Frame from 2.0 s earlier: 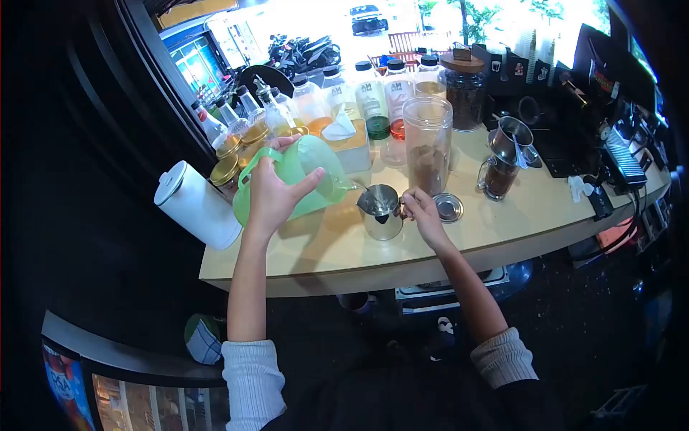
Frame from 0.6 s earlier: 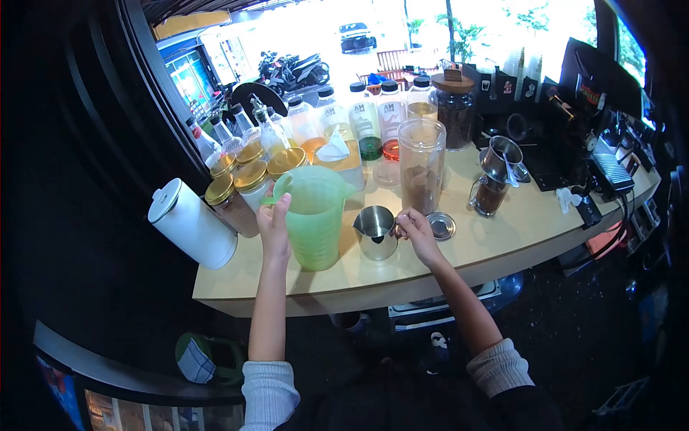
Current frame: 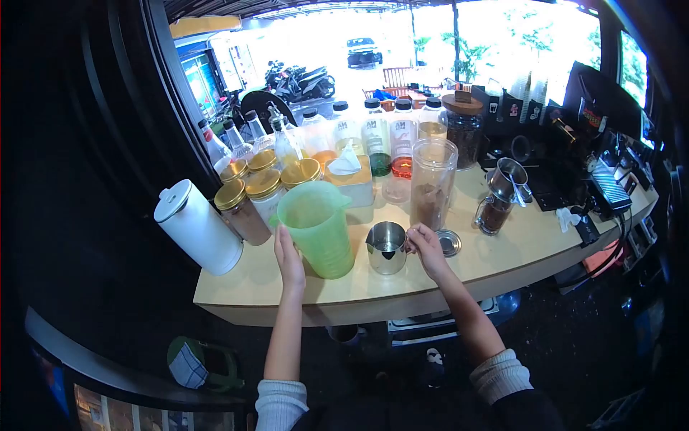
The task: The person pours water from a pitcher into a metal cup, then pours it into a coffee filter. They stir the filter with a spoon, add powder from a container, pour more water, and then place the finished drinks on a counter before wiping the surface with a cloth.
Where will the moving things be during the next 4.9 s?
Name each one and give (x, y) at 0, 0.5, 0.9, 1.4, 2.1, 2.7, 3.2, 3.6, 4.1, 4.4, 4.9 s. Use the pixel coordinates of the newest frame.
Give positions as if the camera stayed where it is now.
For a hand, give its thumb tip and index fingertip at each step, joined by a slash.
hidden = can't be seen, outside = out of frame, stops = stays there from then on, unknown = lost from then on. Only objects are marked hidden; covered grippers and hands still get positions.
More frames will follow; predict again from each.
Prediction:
steel pouring cup with spout and handle: (388, 248) (419, 252) (523, 242) (559, 174) (536, 151) (533, 148) (532, 144) (529, 143) (532, 141) (538, 143) (533, 146)
long metal spoon: (516, 189) (516, 189) (516, 189) (516, 189) (516, 189) (513, 186) (518, 168) (520, 167) (520, 170) (525, 167) (532, 172)
left hand: (279, 226)/(290, 215) (344, 260)/(338, 252) (452, 226)/(451, 217) (518, 210)/(495, 166) (517, 195)/(497, 164) (511, 198)/(509, 178) (512, 174)/(516, 164) (512, 173)/(517, 161) (512, 174)/(518, 163) (516, 171)/(521, 163) (520, 174)/(529, 167)
right hand: (409, 230)/(407, 237) (445, 232)/(447, 238) (548, 223)/(548, 225) (573, 160)/(578, 165) (542, 138)/(549, 138) (540, 134)/(547, 134) (539, 129)/(545, 130) (536, 128)/(541, 129) (538, 128)/(544, 129) (545, 130)/(552, 132) (540, 134)/(546, 133)

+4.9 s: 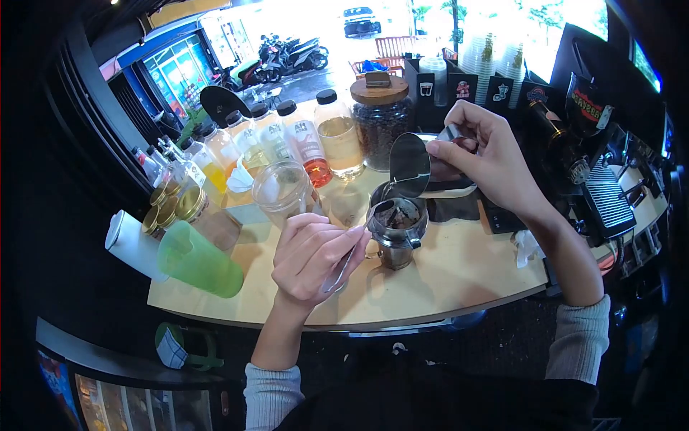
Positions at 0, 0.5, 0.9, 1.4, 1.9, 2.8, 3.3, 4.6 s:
steel pouring cup with spout and handle: (427, 167) (445, 163) (480, 201) (454, 230) (445, 230) stops
long metal spoon: (356, 244) (365, 244) (361, 240) (355, 231) (401, 216) (427, 201) (436, 197) (432, 217)
left hand: (363, 231)/(360, 229) (370, 233)/(368, 233) (369, 231)/(364, 226) (357, 225)/(360, 219) (394, 237)/(406, 216) (403, 238)/(388, 185) (393, 231)/(387, 171) (389, 237)/(394, 173)
right hand: (432, 147)/(452, 143) (453, 145)/(476, 144) (498, 178)/(512, 184) (476, 216)/(482, 223) (449, 262)/(446, 202) (437, 215)/(428, 204) (475, 194)/(456, 189) (465, 225)/(447, 222)

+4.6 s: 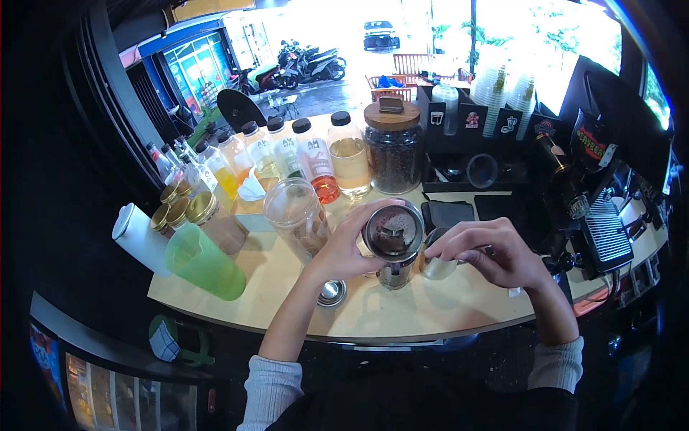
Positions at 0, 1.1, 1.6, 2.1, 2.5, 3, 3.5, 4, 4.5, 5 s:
long metal spoon: (427, 249) (438, 247) (435, 246) (437, 233) (440, 232) (434, 225) (427, 214) (422, 215) (431, 221) (436, 222)
left hand: (388, 262)/(397, 203) (403, 265)/(400, 206) (404, 263)/(400, 206) (403, 262)/(394, 206) (402, 262)/(397, 207) (402, 265)/(399, 208) (400, 264)/(393, 206) stops
right hand: (455, 260)/(439, 257) (460, 252)/(447, 248) (452, 250)/(441, 240) (456, 214)/(443, 222) (464, 202)/(448, 212) (441, 204)/(435, 213) (430, 192)/(427, 196) (423, 189)/(419, 197) (443, 197)/(434, 201) (451, 193)/(441, 200)

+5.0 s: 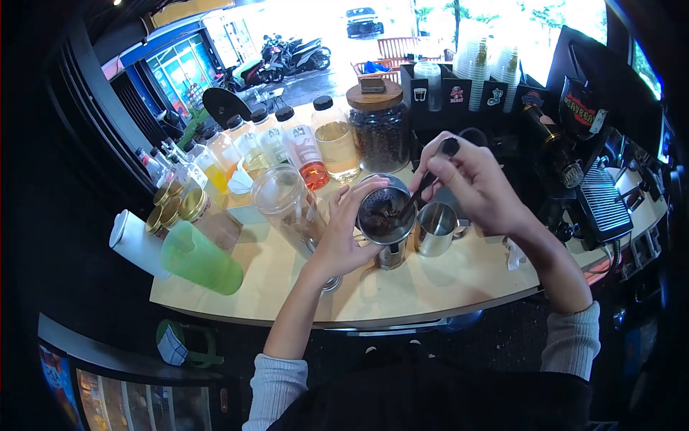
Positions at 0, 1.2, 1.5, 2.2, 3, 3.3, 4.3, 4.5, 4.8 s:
long metal spoon: (420, 191) (412, 185) (426, 188) (429, 206) (411, 205) (399, 202) (409, 179) (409, 182) (413, 178)
right hand: (432, 160)/(423, 169) (418, 162)/(409, 173) (445, 160)/(433, 170) (447, 185)/(438, 200) (421, 187)/(417, 190) (395, 189)/(399, 194) (403, 157)/(403, 174) (407, 153)/(405, 168) (419, 149)/(411, 164)

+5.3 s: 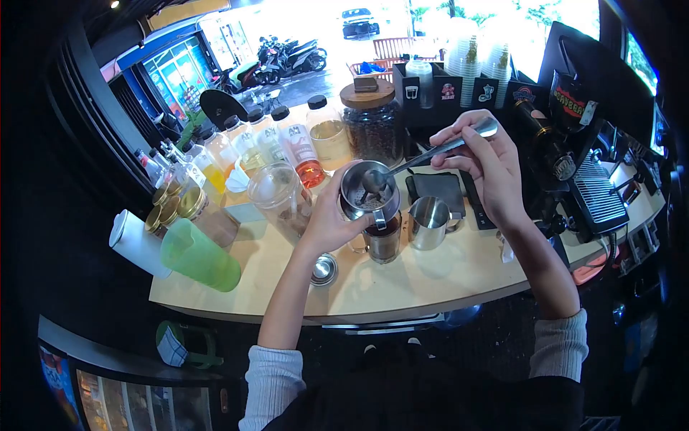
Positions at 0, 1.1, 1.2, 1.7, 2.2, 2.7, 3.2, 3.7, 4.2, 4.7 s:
steel pouring cup with spout and handle: (430, 223) (430, 223) (430, 223) (430, 223) (427, 221) (435, 171) (408, 167) (409, 166) (416, 161) (414, 159)
metal coffee filter: (369, 193) (376, 202) (376, 203) (377, 205) (371, 206) (370, 201) (374, 202) (376, 205) stops
long metal spoon: (427, 156) (450, 268) (448, 269) (440, 266) stops
left hand: (374, 218)/(360, 162) (383, 224)/(363, 176) (383, 224)/(363, 176) (386, 227)/(360, 180) (382, 228)/(353, 182) (381, 225)/(352, 177) (389, 226)/(358, 178) (390, 229)/(359, 180) stops
right hand: (468, 124)/(454, 128) (463, 277)/(456, 273) (463, 278)/(456, 273) (461, 259)/(461, 247) (447, 219)/(451, 221) (462, 157)/(472, 159) (417, 151)/(444, 146) (415, 153)/(444, 143) (419, 149)/(448, 141) (418, 145)/(446, 134)

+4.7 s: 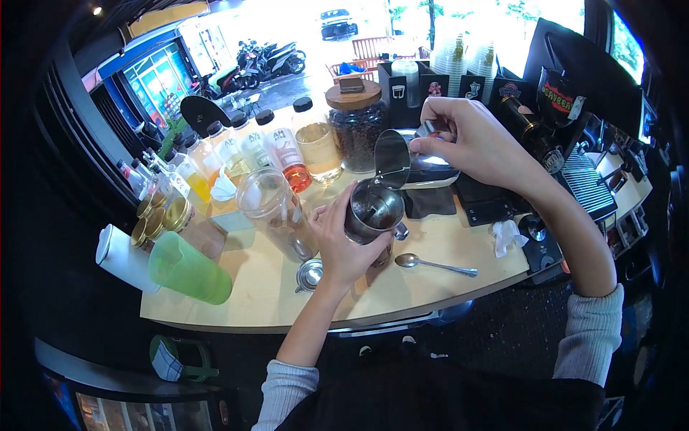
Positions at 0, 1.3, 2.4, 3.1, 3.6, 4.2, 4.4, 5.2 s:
steel pouring cup with spout and handle: (412, 161) (420, 179) (445, 197) (440, 218) stops
metal coffee filter: (375, 210) (372, 211) (363, 202) (356, 185) (361, 193) (363, 198) (364, 202) (360, 204)
long metal spoon: (435, 265) (435, 265) (435, 265) (435, 265) (435, 265) (439, 231) (428, 199) (392, 190)
left hand: (389, 235)/(356, 185) (388, 234)/(355, 186) (372, 226)/(341, 181) (369, 209)/(340, 162) (372, 217)/(345, 171) (374, 222)/(348, 171) (374, 227)/(347, 174) (365, 232)/(349, 177)
right hand: (415, 147)/(443, 135) (429, 169)/(457, 158) (463, 183)/(472, 187) (462, 212)/(467, 218) (458, 245)/(465, 238) (469, 248)/(469, 244) (476, 220)/(472, 205) (435, 202)/(424, 189)

